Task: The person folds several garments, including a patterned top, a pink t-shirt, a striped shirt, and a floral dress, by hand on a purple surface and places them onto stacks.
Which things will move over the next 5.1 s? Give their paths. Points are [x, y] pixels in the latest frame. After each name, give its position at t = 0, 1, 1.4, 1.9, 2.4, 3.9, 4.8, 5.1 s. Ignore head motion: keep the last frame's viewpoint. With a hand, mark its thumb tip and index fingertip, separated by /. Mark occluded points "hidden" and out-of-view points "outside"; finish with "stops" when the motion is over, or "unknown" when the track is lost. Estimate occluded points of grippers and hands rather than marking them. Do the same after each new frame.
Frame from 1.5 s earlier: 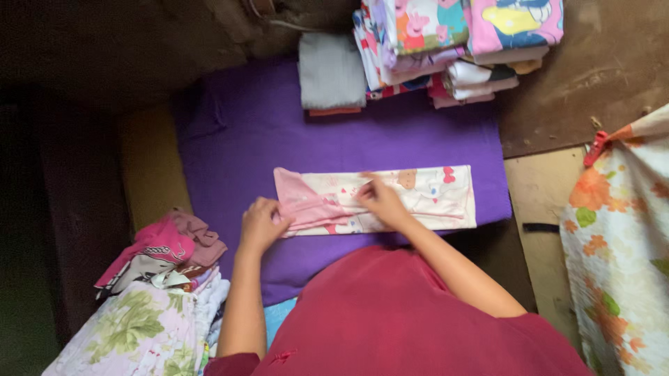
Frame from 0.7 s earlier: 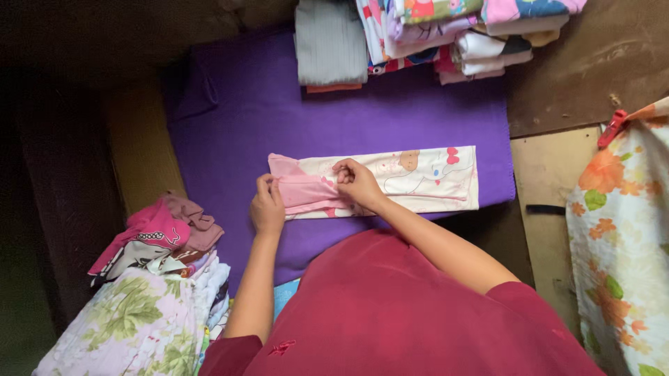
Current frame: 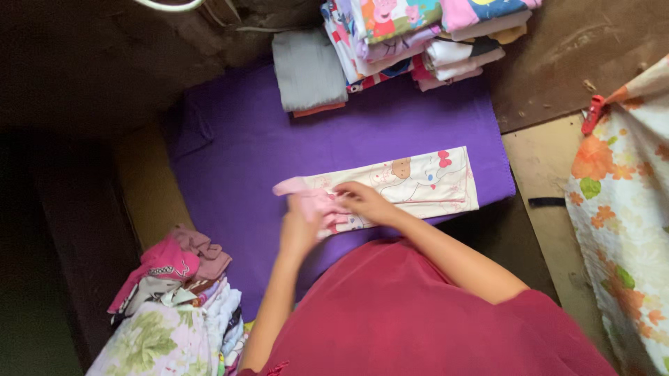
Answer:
white and pink patterned top: [385, 189] [404, 186] [408, 187] [399, 181] [423, 186] [363, 162] [313, 57] [322, 47]
left hand: [328, 216]/[315, 206] [375, 201]/[364, 172] [361, 197]/[356, 194] [386, 202]/[383, 198] [427, 152]/[423, 146] [348, 158]/[348, 141] [265, 91]/[246, 86] [206, 218]/[185, 206]
right hand: [342, 203]/[336, 190] [418, 185]/[422, 172] [400, 222]/[402, 206] [401, 235]/[393, 187] [460, 187]/[455, 177] [397, 169]/[398, 163] [380, 145]/[379, 136] [389, 155]/[388, 147]

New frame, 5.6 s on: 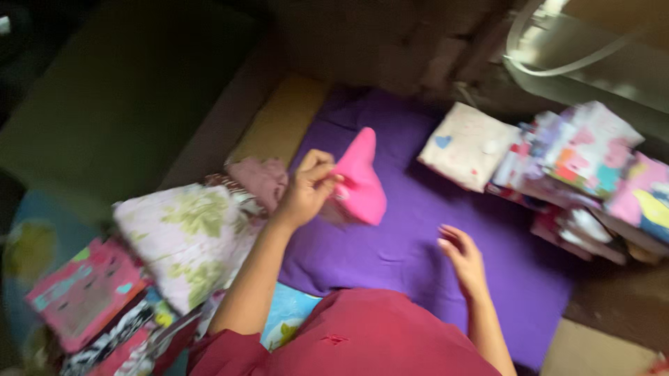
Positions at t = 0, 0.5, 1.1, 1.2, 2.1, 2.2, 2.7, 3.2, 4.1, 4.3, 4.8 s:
bright pink Mickey Mouse t-shirt: [358, 183] [533, 248] [528, 271] [549, 287] [580, 298] [609, 308] [614, 311] [579, 224] [433, 238] stops
left hand: [339, 179]/[341, 174] [551, 254]/[552, 253] [601, 304]/[596, 277] [613, 324]/[626, 300] [630, 339]/outside [554, 308]/[583, 303] [642, 350]/outside [490, 199]/[515, 194] [372, 224]/[366, 227] [368, 224]/[358, 226] [386, 188]/[382, 181]
right hand: [445, 242]/[446, 229] [623, 266]/[624, 255] [633, 323]/[660, 301] [666, 324]/outside outside outside outside outside [528, 287]/[529, 286] [532, 285]/[535, 286] [533, 250]/[534, 232]

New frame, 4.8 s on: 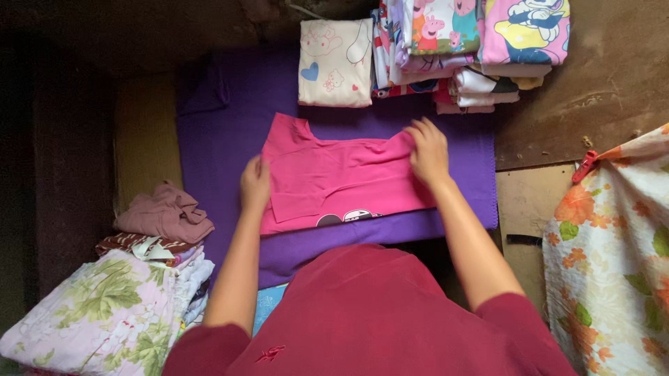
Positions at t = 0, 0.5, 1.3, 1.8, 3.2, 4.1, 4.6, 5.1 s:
bright pink Mickey Mouse t-shirt: [345, 178] [351, 188] [359, 195] [361, 196] [392, 185] [416, 183] [423, 175] [397, 173]
left hand: [266, 161]/[261, 156] [262, 179]/[261, 176] [275, 197]/[259, 196] [291, 204]/[280, 201] [371, 203]/[363, 169] [403, 166]/[400, 155] [427, 141]/[417, 142] [390, 163]/[382, 172]
right hand: [418, 146]/[411, 129] [442, 152]/[442, 149] [305, 213]/[302, 189] [305, 221]/[303, 204] [444, 145]/[447, 150] [432, 189]/[434, 173] [450, 183]/[452, 180] [424, 147]/[419, 139]

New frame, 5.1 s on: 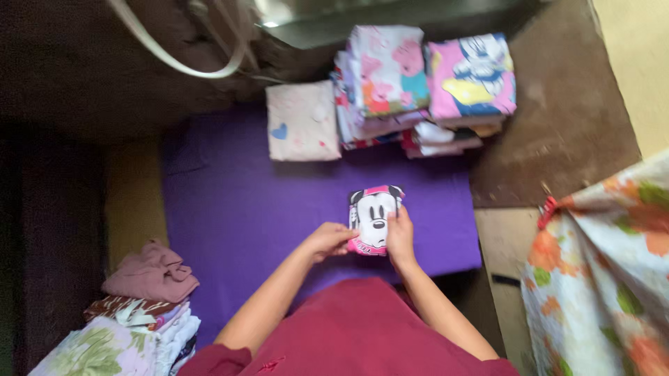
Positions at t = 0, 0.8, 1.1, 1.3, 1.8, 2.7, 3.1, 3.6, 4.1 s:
bright pink Mickey Mouse t-shirt: [375, 219] [309, 109] [313, 110] [307, 120] stops
dusty pink strappy dress: [151, 274] [151, 274] [149, 269] [169, 236] [338, 215] [349, 231] [337, 223] [345, 210] [342, 225]
left hand: [357, 228]/[351, 236] [188, 269]/[178, 259] [113, 291]/[97, 284] [110, 281]/[105, 269] [314, 276]/[293, 256] [311, 270]/[313, 259] [284, 221]/[286, 213] [304, 285]/[312, 275] [293, 300]/[301, 291]
right hand: [390, 211]/[385, 201] [246, 154]/[246, 120] [254, 170]/[251, 136] [248, 236]/[243, 208] [373, 234]/[379, 212] [357, 281]/[356, 254] [381, 220]/[378, 208] [349, 272]/[349, 262] [393, 314]/[390, 298]

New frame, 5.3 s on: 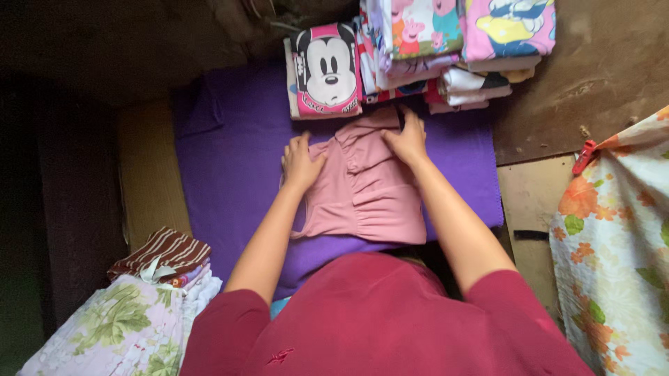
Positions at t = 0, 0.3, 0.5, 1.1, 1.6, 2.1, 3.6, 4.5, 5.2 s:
dusty pink strappy dress: [362, 182] [366, 184] [364, 190] [343, 198] [341, 198] [363, 189] [386, 192] [361, 204] [342, 205]
left hand: [325, 154]/[307, 132] [314, 162]/[315, 154] [308, 199]/[315, 191] [306, 191]/[303, 169] [275, 234]/[285, 239] [307, 216]/[298, 203] [392, 223]/[391, 203] [334, 225]/[334, 200] [320, 224]/[322, 211]
right hand: [388, 132]/[402, 105] [404, 143]/[402, 131] [421, 192]/[420, 188] [349, 186]/[359, 158] [382, 181]/[389, 158] [307, 186]/[297, 180] [400, 201]/[394, 191] [393, 202]/[406, 183] [374, 230]/[379, 222]

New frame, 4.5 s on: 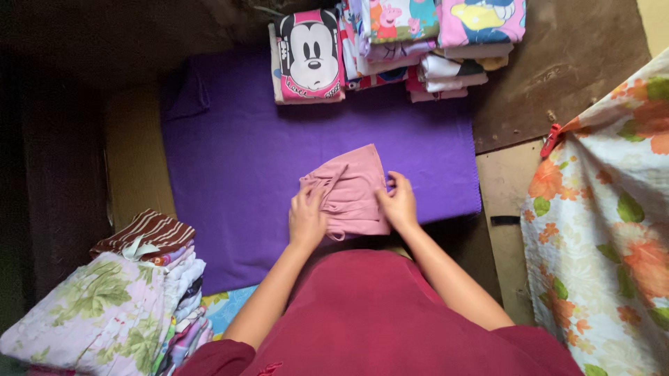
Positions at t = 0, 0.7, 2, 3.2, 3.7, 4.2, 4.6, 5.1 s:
dusty pink strappy dress: [347, 193] [329, 193] [325, 183] [325, 181] [323, 177] [324, 189] [326, 198] [317, 202]
left hand: [322, 213]/[321, 189] [307, 212]/[310, 199] [313, 249]/[316, 243] [288, 226]/[279, 218] [275, 185]/[257, 167] [280, 175]/[280, 168] [291, 225]/[293, 221] [246, 212]/[243, 205]
right hand: [378, 190]/[391, 172] [360, 217]/[365, 210] [377, 237]/[373, 230] [379, 203]/[386, 199] [359, 157]/[360, 137] [362, 161]/[365, 152] [387, 219]/[384, 216] [332, 197]/[334, 173]

